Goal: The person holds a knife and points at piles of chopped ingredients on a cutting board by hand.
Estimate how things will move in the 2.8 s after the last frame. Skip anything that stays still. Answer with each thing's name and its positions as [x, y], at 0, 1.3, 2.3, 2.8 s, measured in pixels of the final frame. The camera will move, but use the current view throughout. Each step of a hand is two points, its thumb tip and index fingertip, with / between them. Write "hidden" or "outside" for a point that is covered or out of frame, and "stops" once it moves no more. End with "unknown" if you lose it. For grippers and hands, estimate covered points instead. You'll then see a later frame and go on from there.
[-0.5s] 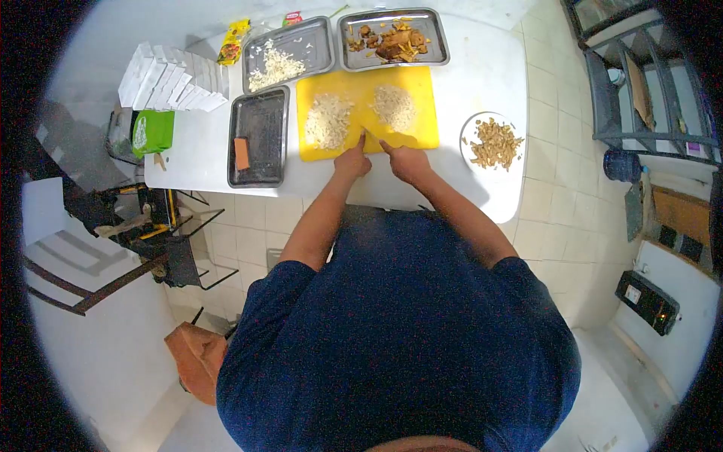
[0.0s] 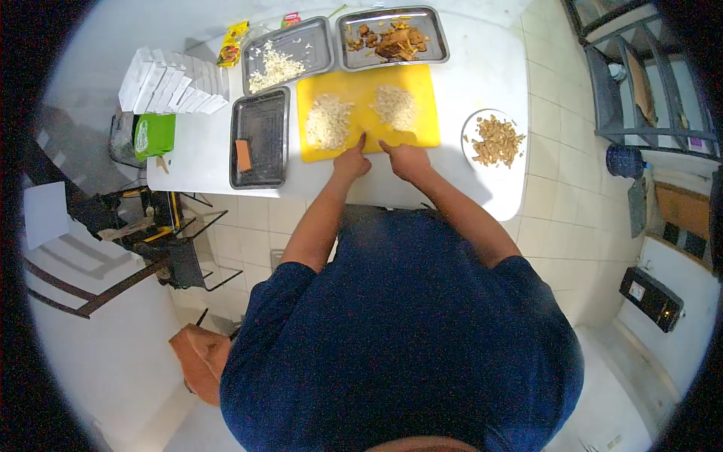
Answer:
chef's knife with black handle: [381, 141] [395, 129] [383, 128] [376, 133]
left hand: [363, 164]/[362, 133] [363, 167]/[363, 134] [351, 166]/[360, 133] [365, 127]/[379, 135]
right hand: [396, 156]/[380, 142] [403, 142]/[392, 126] [386, 140]/[386, 125] [383, 142]/[381, 143]

